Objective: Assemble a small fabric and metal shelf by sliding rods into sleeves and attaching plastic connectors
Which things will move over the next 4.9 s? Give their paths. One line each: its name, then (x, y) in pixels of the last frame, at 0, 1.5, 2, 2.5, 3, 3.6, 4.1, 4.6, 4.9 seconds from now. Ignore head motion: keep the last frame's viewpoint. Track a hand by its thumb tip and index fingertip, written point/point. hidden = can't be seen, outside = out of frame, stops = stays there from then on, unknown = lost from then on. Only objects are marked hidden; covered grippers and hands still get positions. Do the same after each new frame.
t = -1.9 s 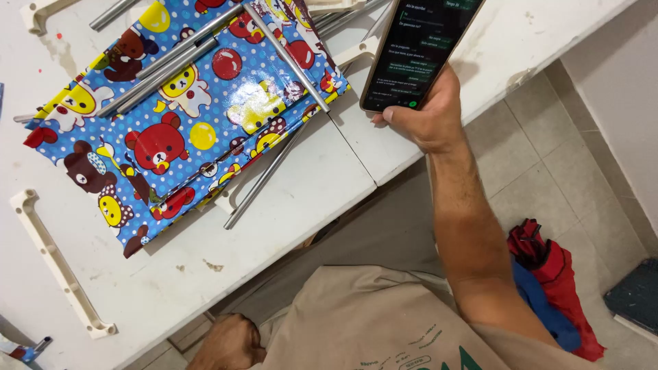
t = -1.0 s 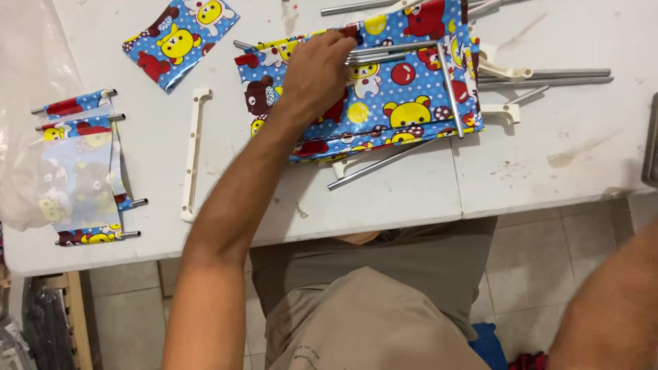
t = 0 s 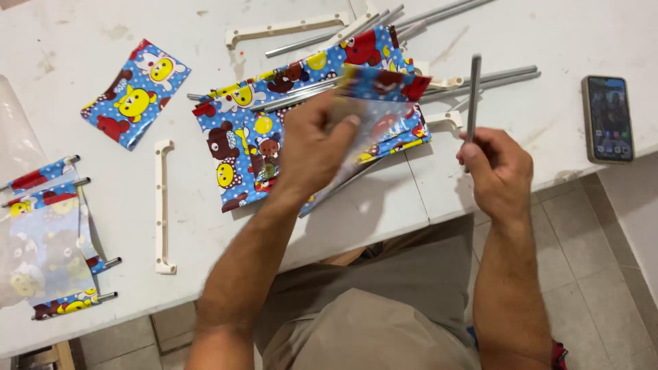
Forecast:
small blue cartoon fabric panel: (368, 123) (339, 219) (340, 221) (329, 204) (333, 187) (329, 180) (329, 180) (324, 169) (333, 166)
small blue cartoon fabric panel: hidden (273, 157) (273, 157) (273, 157) (273, 157) (273, 157) (277, 158) (280, 173) (231, 174)
short metal rod: (473, 108) (372, 172) (378, 179) (365, 187) (275, 144) (294, 146) stops
short metal rod: hidden hidden hidden hidden hidden (298, 90) (412, 162) (346, 140) (352, 138)
left hand: (355, 123)/(363, 111) (312, 186)/(333, 170) (335, 177)/(346, 162) (364, 165)/(371, 159) (351, 118)/(356, 91) (271, 101)/(279, 101) (280, 181)/(280, 152) (262, 165)/(271, 160) (205, 158)/(186, 157)
right hand: (467, 143)/(463, 136) (415, 156)/(413, 142) (428, 144)/(431, 135) (422, 161)/(426, 152) (397, 146)/(397, 120) (408, 175)/(418, 147) (413, 188)/(412, 166) (325, 195)/(336, 150) (332, 199)/(344, 148)

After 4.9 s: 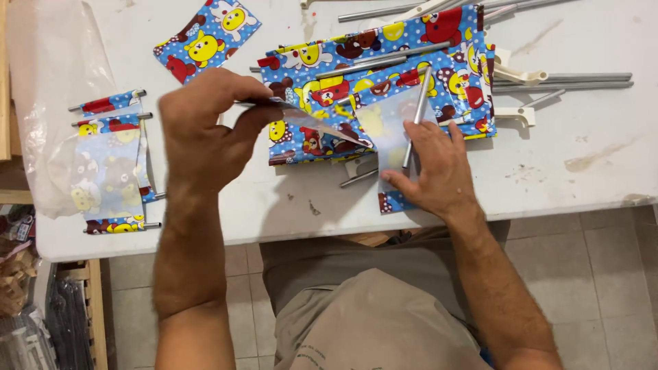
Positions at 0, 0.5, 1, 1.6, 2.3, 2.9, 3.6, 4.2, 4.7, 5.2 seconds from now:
small blue cartoon fabric panel: (396, 139) (410, 149) stops
small blue cartoon fabric panel: (308, 121) (328, 147) (370, 177) (374, 178) (376, 186) (381, 173) (390, 170) hidden hidden (308, 66)
short metal rod: (417, 116) (481, 133) (448, 136) (473, 148) (467, 143) (464, 149) (472, 148) hidden hidden hidden
left hand: (287, 101)/(271, 95) (333, 128)/(338, 85) (366, 164)/(375, 128) (370, 167)/(383, 134) (383, 164)/(392, 133) (389, 147)/(393, 126) (418, 144)/(404, 124) unknown
right hand: (383, 175)/(406, 125) (475, 138)/(471, 120) (484, 134)/(475, 124) (520, 124)/(507, 125) (538, 118)/(512, 117) (520, 158)/(496, 138) (516, 144)/(521, 126) (462, 166)/(452, 119) (455, 143)/(460, 109) (407, 61)/(400, 54)

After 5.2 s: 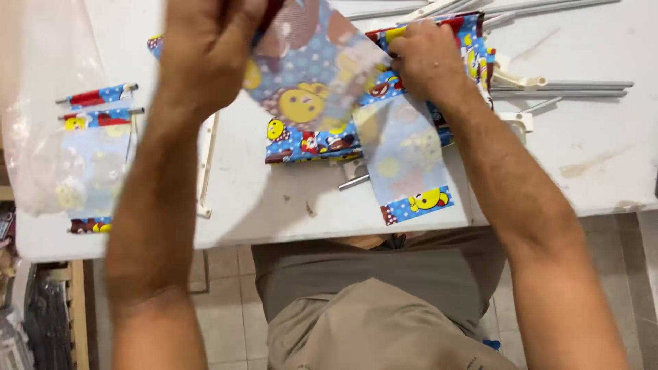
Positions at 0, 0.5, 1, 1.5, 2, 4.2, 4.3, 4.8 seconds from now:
small blue cartoon fabric panel: (308, 64) (328, 95) (308, 113) (297, 116) (294, 130) (11, 128) (87, 145) (130, 162)
short metal rod: hidden (466, 87) (419, 173) (390, 178) (372, 184) hidden hidden (138, 217)
short metal rod: hidden (365, 68) (365, 68) (365, 68) (365, 68) (365, 68) (365, 68) (385, 49)
left hand: outside/(257, 0) (335, 97)/(329, 81) (345, 170)/(339, 157) (334, 173)/(331, 157) (314, 187)/(316, 171) (4, 168)/(53, 161) (71, 197)/(99, 184) (308, 176)/(317, 168)
right hand: (404, 63)/(397, 56) (471, 100)/(468, 89) (421, 176)/(419, 159) (396, 186)/(393, 174) (375, 191)/(369, 179) (403, 122)/(400, 111) (405, 95)/(402, 90) (412, 59)/(407, 57)

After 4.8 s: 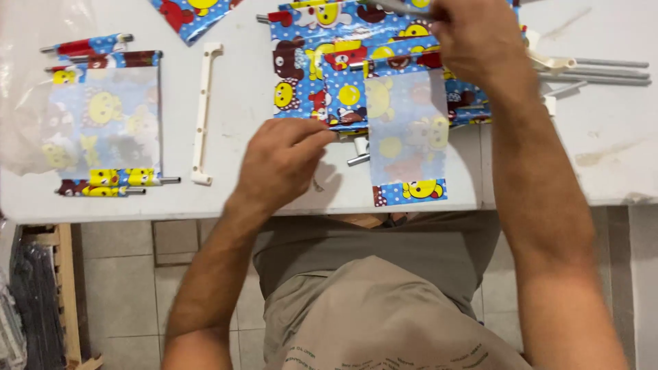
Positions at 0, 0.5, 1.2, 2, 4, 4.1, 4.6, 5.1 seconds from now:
small blue cartoon fabric panel: (407, 128) (400, 126) (388, 127) (388, 128) hidden (105, 94) (131, 105) (131, 105)
small blue cartoon fabric panel: (355, 87) (355, 87) (355, 87) (355, 87) (355, 87) (355, 87) (415, 105) (493, 106)
short metal rod: (411, 10) (508, 174) (447, 223) (440, 230) hidden hidden (144, 166) (144, 166)
left hand: (320, 146)/(331, 137) (428, 197)/(428, 193) (405, 206)/(404, 194) (404, 203)/(401, 195) unknown
right hand: (439, 24)/(433, 22) (507, 189)/(507, 181) (457, 236)/(451, 225) (449, 243)/(443, 230) (458, 132)/(466, 125) (455, 112)/(464, 97) (476, 111)/(470, 100) (515, 56)/(505, 43)

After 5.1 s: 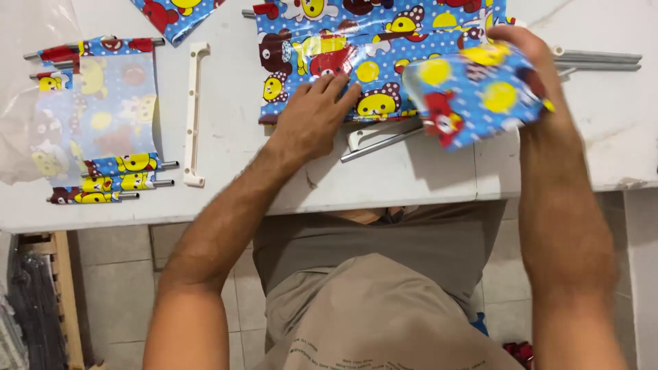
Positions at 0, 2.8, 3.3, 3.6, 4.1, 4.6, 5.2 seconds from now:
small blue cartoon fabric panel: (478, 95) hidden (340, 86) (345, 97) (330, 86) stops
stack of large blue cartoon fabric sheets: (375, 53) (169, 16) (346, 80) (353, 82) stops
short metal rod: hidden hidden hidden (486, 73) (430, 154) (397, 162) (396, 168)
short metal rod: hidden hidden hidden (489, 71) (432, 151) (395, 158) (398, 166)
left hand: (329, 127)/(358, 85) outside (326, 116)/(334, 103) (337, 163)/(345, 125) (370, 155)/(367, 148) (355, 159)/(351, 157) (364, 163)/(359, 164)
right hand: (498, 43)/(489, 31) (408, 22)/(411, 28) outside (492, 87)/(486, 72) (436, 164)/(436, 149) (402, 172)/(402, 161) (407, 175)/(402, 164)

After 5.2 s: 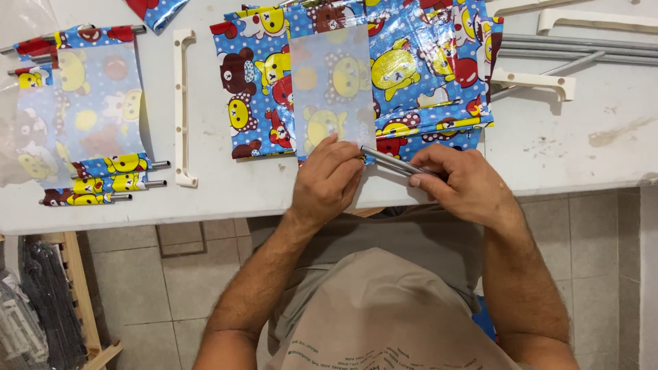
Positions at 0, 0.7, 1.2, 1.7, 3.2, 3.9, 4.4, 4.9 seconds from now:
small blue cartoon fabric panel: (332, 84) (344, 84) (337, 81) (358, 86) (369, 132) (370, 132) (373, 135) (372, 127)
short metal rod: (403, 169) (406, 168) (401, 152) (338, 165) (360, 204) stops
short metal rod: (405, 164) (401, 158) (465, 101) (403, 140) (450, 43) (457, 39) (459, 34) (454, 49)
left hand: (368, 163)/(363, 164) (373, 169)/(376, 163) (367, 154)/(372, 155) (395, 173)/(396, 170) (370, 50)/(393, 54) (372, 53)/(402, 53) (386, 50)/(400, 48) (428, 55)/(420, 43)
right hand: (415, 175)/(410, 163) (409, 167)/(402, 148) (462, 121)/(463, 112) (399, 156)/(400, 155) (479, 26)/(481, 21) (488, 11)/(494, 9) (490, 16)/(492, 8) (439, 52)/(457, 23)

